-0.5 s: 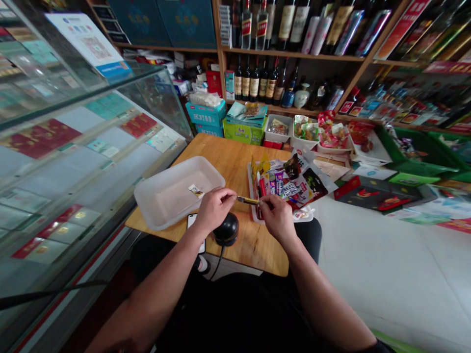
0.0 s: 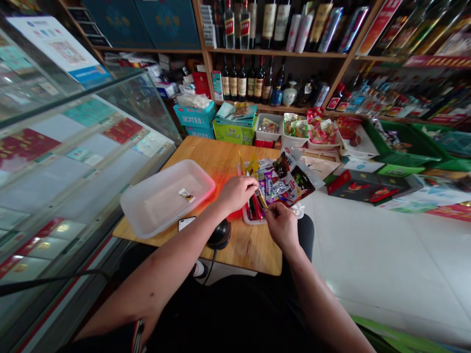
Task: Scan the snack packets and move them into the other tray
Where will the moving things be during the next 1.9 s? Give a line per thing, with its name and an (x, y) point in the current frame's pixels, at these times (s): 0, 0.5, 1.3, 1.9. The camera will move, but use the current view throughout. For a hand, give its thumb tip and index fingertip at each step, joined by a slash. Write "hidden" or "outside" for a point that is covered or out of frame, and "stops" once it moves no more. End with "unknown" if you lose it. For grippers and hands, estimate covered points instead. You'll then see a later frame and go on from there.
small yellow and black snack packet: (262, 200) (251, 215) (241, 244) (244, 247)
left hand: (257, 186)/(259, 190) (234, 187)/(236, 186) (239, 260)/(245, 251) (245, 254)/(247, 246)
right hand: (268, 210)/(267, 211) (266, 207)/(265, 205) (249, 244)/(248, 240) (247, 247)/(248, 245)

